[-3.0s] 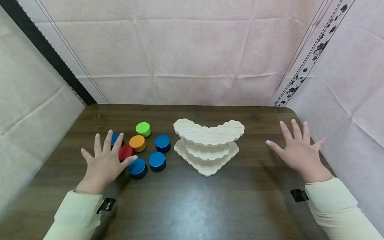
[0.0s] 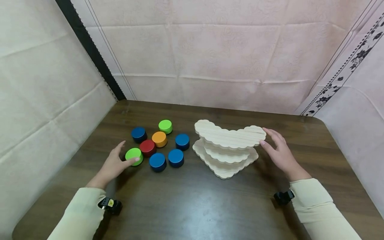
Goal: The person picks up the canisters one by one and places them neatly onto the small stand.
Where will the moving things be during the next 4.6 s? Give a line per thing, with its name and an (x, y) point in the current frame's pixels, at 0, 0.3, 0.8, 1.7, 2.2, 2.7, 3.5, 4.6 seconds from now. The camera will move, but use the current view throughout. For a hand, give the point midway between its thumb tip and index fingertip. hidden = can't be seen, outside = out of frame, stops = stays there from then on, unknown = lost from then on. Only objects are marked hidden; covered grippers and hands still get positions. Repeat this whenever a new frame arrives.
lime green round canister: (134, 157) (134, 157) (134, 156) (132, 155) (129, 145) (145, 138) (189, 127) (244, 124)
left hand: (130, 149) (130, 150) (132, 154) (131, 155) (128, 146) (145, 137) (189, 127) (243, 125)

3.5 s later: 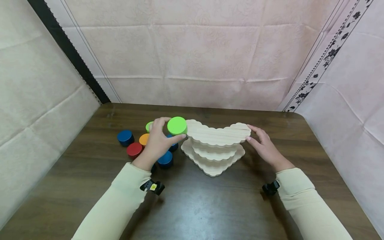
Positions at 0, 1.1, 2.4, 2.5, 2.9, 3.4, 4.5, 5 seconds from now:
lime green round canister: (177, 127) (230, 122) (240, 127) stops
left hand: (177, 127) (230, 123) (240, 128) (240, 128) (235, 125) (210, 120) (148, 130) (130, 138)

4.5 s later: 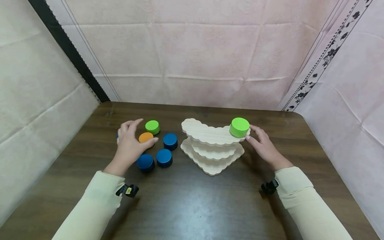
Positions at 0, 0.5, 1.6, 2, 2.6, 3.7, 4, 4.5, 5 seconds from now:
red round canister: (135, 150) (135, 150) (135, 150) (134, 149) (134, 149) (138, 137) (148, 133) (169, 130) (187, 128)
left hand: (148, 129) (130, 137) (133, 146) (133, 149) (133, 150) (137, 138) (148, 133) (168, 130) (186, 129)

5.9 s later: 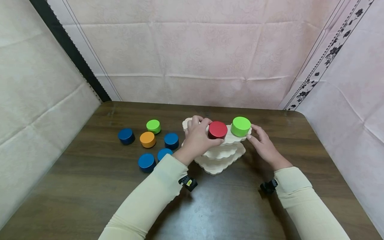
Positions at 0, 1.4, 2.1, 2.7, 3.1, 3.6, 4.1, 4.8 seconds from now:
red round canister: (218, 131) (228, 131) stops
left hand: (217, 133) (226, 134) (211, 130) (183, 131) (165, 136) (153, 147) (149, 156) (146, 161)

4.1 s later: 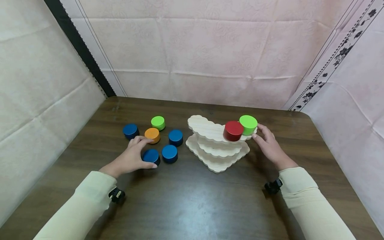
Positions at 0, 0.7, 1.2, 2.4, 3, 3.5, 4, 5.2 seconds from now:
blue round canister: (151, 158) (151, 158) (151, 159) (154, 151) (165, 145) (176, 140) (190, 136) (212, 130)
left hand: (154, 152) (150, 157) (150, 158) (153, 153) (163, 147) (175, 143) (189, 139) (210, 131)

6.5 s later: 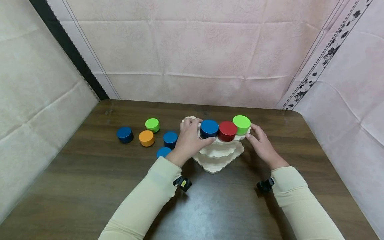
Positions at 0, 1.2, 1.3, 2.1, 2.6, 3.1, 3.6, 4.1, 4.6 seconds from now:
left hand: (207, 130) (171, 133) (170, 134) (165, 142) (164, 151) (164, 154) (164, 155) stops

